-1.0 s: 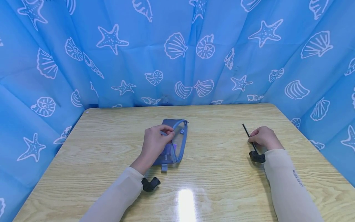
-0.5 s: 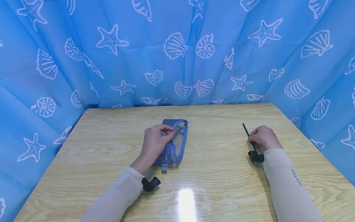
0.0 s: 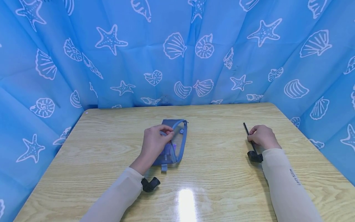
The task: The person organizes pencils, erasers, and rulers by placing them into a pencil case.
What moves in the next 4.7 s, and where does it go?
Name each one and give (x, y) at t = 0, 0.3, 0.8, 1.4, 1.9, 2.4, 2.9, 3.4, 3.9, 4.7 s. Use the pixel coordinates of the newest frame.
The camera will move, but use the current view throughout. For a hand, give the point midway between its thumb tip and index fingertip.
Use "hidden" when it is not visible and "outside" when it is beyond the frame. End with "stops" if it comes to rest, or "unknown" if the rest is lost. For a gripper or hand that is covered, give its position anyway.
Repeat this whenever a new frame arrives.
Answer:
black pencil: (251, 139) (250, 139) (246, 138) (236, 138) (232, 138) (225, 139) (219, 139) (214, 141) (208, 143) (197, 144)
right hand: (253, 138) (252, 137) (247, 135) (238, 132) (233, 133) (226, 133) (221, 134) (215, 136) (210, 138) (198, 139)

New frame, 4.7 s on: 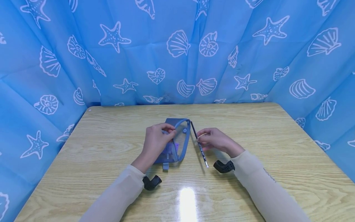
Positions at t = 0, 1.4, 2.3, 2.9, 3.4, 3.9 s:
black pencil: (199, 144) (184, 142) hidden hidden hidden hidden
right hand: (201, 139) (186, 134) (178, 133) (176, 133) (174, 133) (182, 133)

